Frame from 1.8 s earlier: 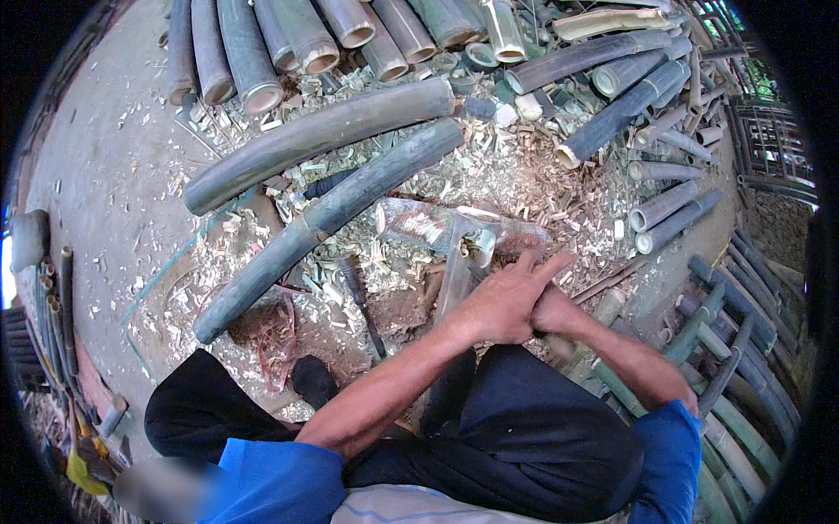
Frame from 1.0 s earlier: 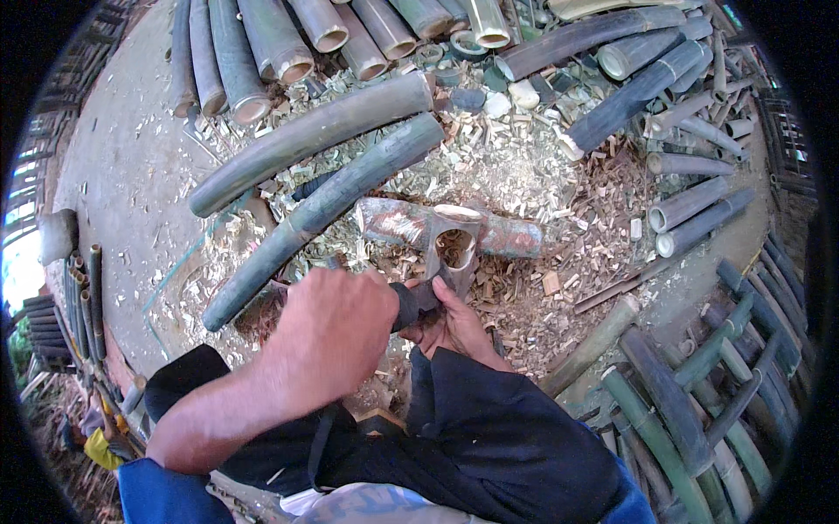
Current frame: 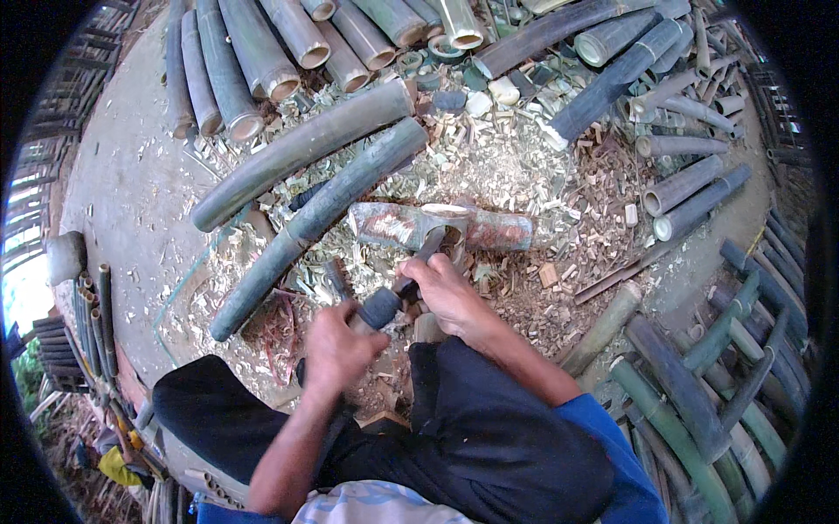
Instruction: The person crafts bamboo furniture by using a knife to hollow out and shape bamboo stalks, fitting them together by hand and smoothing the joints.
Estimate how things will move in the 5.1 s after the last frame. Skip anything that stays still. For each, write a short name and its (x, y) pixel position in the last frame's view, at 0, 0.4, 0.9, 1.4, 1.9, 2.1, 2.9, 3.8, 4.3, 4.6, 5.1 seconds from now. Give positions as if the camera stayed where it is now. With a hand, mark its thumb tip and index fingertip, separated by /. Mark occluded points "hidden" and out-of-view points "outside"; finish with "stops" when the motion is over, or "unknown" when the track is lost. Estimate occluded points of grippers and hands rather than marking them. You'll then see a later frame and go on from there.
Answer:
curved carving knife with wrapped handle: (383, 307) (426, 255) (438, 326) (447, 234) (471, 234) (476, 264) (450, 255) (363, 241) (450, 321) (406, 323) (429, 262)
left hand: (385, 340)/(365, 322) (387, 264)/(378, 259) (412, 378)/(413, 350) (513, 258)/(548, 197) (533, 254)/(518, 178) (533, 268)/(537, 191) (476, 332)/(526, 269) (328, 270)/(329, 248) (454, 356)/(434, 350) (417, 352)/(398, 328) (397, 259)/(391, 252)
right hand: (405, 267)/(401, 278) (443, 237)/(421, 237) (432, 298)/(415, 306) (505, 237)/(510, 225) (527, 250)/(521, 232) (525, 266)/(516, 243) (462, 315)/(453, 282) (410, 244)/(389, 247) (454, 272)/(451, 291) (419, 279)/(418, 298) (440, 239)/(417, 235)

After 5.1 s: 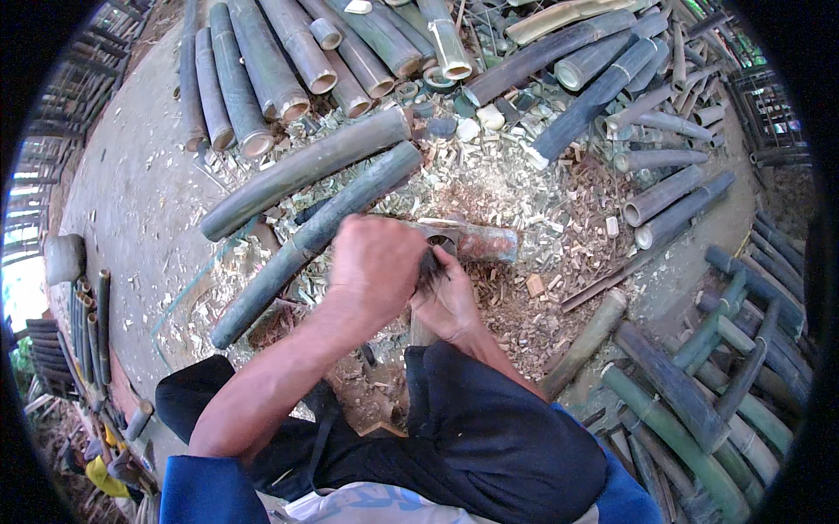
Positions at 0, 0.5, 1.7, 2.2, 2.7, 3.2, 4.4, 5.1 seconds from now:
curved carving knife with wrapped handle: (427, 262) hidden (536, 286) (533, 298) (529, 313) (524, 331) stops
dark green bamboo pole: (309, 237) (309, 237) (312, 234) (429, 128) (442, 144) (543, 154) (728, 489) (631, 322)
left hand: (399, 261)/(394, 255) (498, 337)/(543, 309) (292, 276)/(274, 246) (441, 211)/(433, 122) (461, 246)/(453, 95) (543, 294)/(563, 160) unknown
right hand: (436, 248)/(416, 243) (470, 297)/(470, 292) (526, 301)/(541, 297) (431, 315)/(439, 258) (450, 257)/(423, 235) (459, 277)/(462, 231) unknown

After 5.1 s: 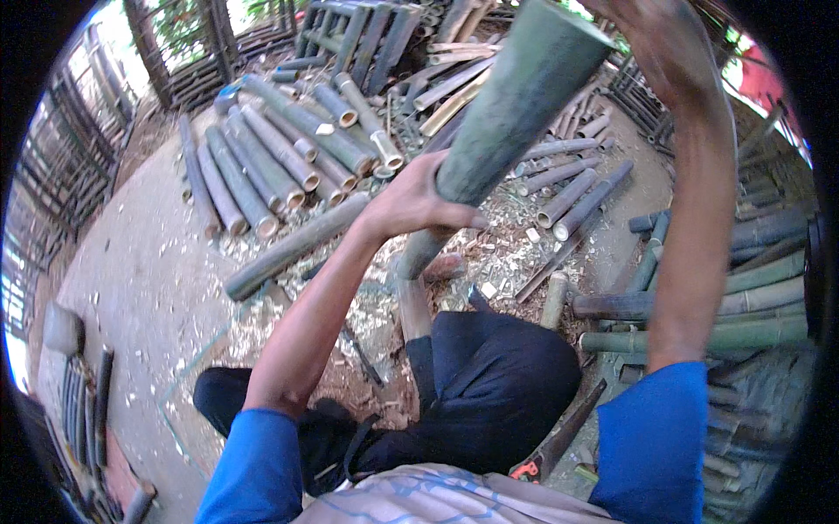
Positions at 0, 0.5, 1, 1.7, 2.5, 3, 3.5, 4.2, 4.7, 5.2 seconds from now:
curved carving knife with wrapped handle: (480, 301) (480, 301) (491, 305) (518, 300) (504, 311) (496, 317) stops
dark green bamboo pole: (475, 170) (371, 181) (418, 203) (478, 229) (517, 263) (533, 268) (555, 206) (566, 249) stops
bamboo pole with a carved hole: (414, 312) (414, 312) (414, 312) (414, 312) (414, 312) (414, 312) (414, 312) (414, 312) (421, 350) (413, 313)
short pale green bamboo piece: (553, 301) (553, 301) (553, 301) (553, 301) (553, 301) (553, 301) (553, 301) (545, 334) (551, 312) (550, 320)
left hand: (482, 227)/(479, 176) (448, 248)/(442, 209) (456, 243)/(444, 204) (439, 260)/(423, 180) (444, 275)/(435, 249) (443, 281)/(437, 243) (500, 281)/(488, 229) (378, 293)/(375, 288) (429, 347)/(405, 344) (425, 312)/(404, 306)

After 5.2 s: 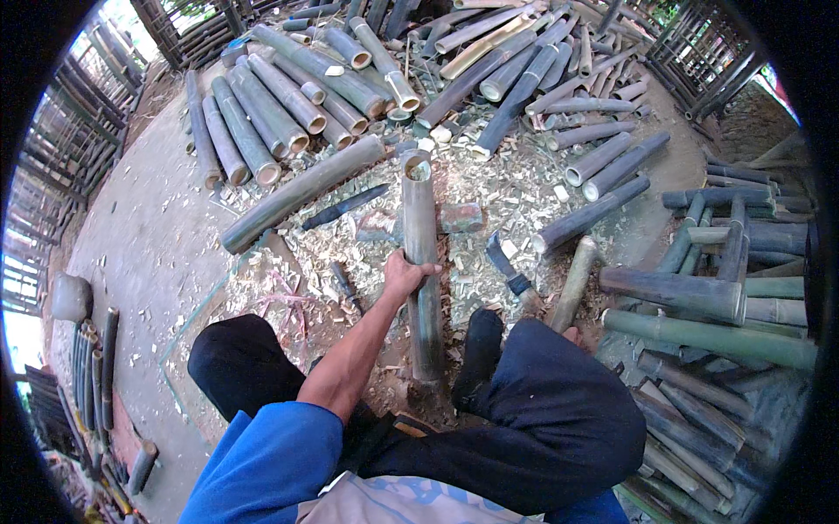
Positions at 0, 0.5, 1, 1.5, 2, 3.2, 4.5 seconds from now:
bamboo pole with a carved hole: (422, 269) (422, 245) (420, 235) stops
straight dark machete: (341, 208) (341, 208) (353, 207) (472, 224) (464, 230) (467, 240) (467, 240)
blue-grey bamboo pole: (590, 105) (590, 105) (590, 105) (590, 105) (590, 105) (587, 103) (576, 127)
short pale green bamboo piece: (572, 288) (575, 295) (578, 313) stops
left hand: (436, 268)/(415, 260) (431, 260)/(410, 248) (332, 226)/(327, 209) (399, 215)/(388, 184) (265, 241)/(375, 45) (447, 163)/(435, 160) (440, 167)/(431, 162)
right hand: (549, 332)/(564, 335) (553, 337)/(569, 339) (486, 282)/(493, 274) (441, 244)/(441, 237) (461, 266)/(480, 241) (553, 123)/(554, 124) (561, 147)/(572, 154)

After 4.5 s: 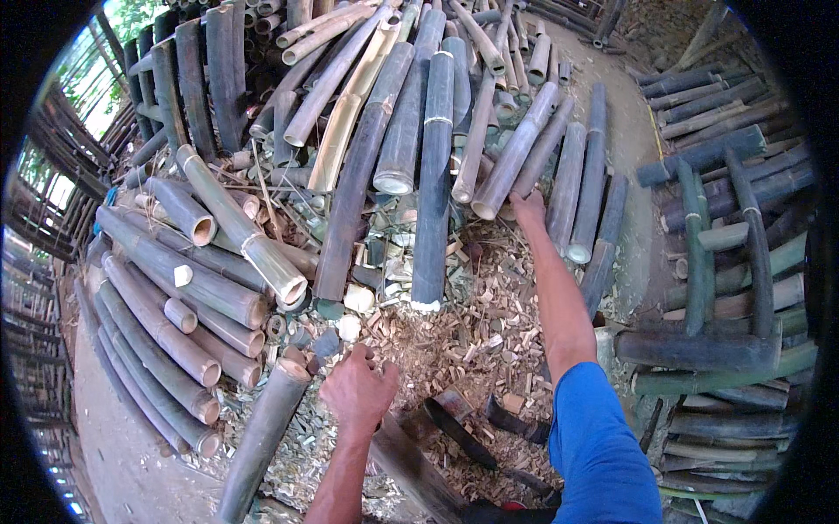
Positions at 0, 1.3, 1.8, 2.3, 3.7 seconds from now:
blue-grey bamboo pole: (516, 149) (532, 161) (536, 158) (557, 171) outside
slim grey-brown bamboo pole: (544, 144) (549, 172) (555, 175) (527, 207) (527, 207)
left hand: (384, 366)/(368, 360) (398, 368)/(381, 361) (403, 365)/(383, 360) (397, 366)/(375, 359) (318, 453)/(304, 424)
right hand: (511, 193)/(526, 192) (497, 239)/(518, 210) (494, 224)/(524, 212) (545, 208)/(530, 216) outside/(431, 502)

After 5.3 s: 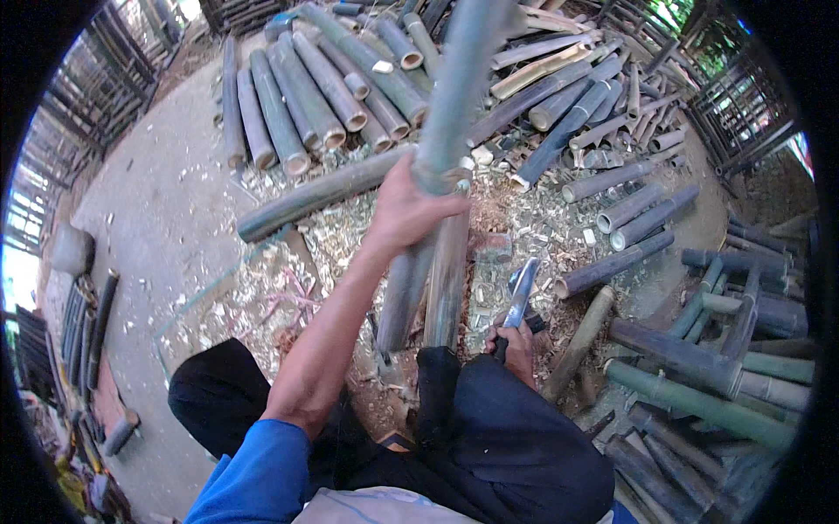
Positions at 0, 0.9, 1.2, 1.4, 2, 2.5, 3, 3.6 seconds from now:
straight dark machete: (519, 301) (480, 258) (475, 267) (505, 276) (501, 283) stops
blue-grey bamboo pole: (435, 177) (611, 325) (614, 331) (607, 329) (551, 207) (608, 275) (611, 264) (611, 264)
short pale green bamboo piece: (579, 345) (579, 345) (579, 345) (579, 345) (579, 345) (579, 345) (573, 322) (571, 324)
left hand: (460, 197)/(435, 161) (582, 342)/(581, 285) (578, 344)/(584, 290) (571, 337)/(577, 278) (516, 283)/(510, 241) (436, 277)/(436, 261) (417, 307)/(406, 298) (430, 291)/(422, 283)
right hand: (500, 327)/(497, 318) (506, 295)/(503, 278) (508, 289)/(506, 270) (510, 288)/(511, 268) (475, 324)/(484, 291) (566, 286)/(572, 296) (550, 350)/(560, 355) (543, 353)/(554, 356)

